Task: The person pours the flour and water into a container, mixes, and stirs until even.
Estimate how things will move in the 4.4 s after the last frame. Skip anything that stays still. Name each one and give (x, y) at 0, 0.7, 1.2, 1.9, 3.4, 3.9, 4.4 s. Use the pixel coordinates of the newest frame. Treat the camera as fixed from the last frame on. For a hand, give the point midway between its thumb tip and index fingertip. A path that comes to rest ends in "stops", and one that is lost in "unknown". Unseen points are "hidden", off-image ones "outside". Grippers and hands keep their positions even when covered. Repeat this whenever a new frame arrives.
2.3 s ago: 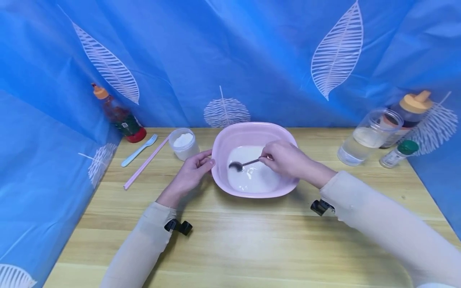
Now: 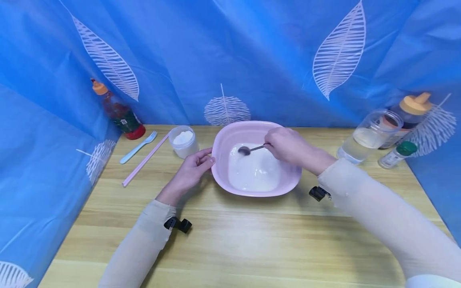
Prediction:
long-handled metal spoon: (256, 148) (256, 169) (283, 157) (272, 151) (256, 166) (287, 164) (292, 166)
right hand: (268, 148) (271, 166) (295, 158) (284, 153) (271, 165) (299, 165) (316, 175)

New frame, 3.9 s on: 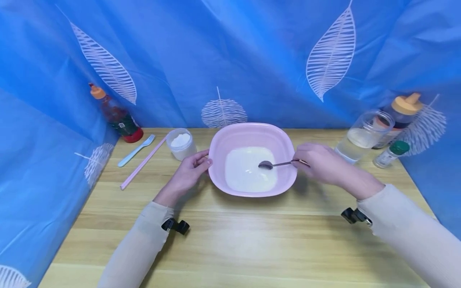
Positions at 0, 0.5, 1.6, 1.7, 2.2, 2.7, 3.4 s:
long-handled metal spoon: (282, 164) (287, 166) (329, 176) (334, 179) (336, 191) (334, 193) (330, 193)
right hand: (294, 165) (310, 175) (355, 197) (359, 199) (359, 208) (352, 208) (345, 209)

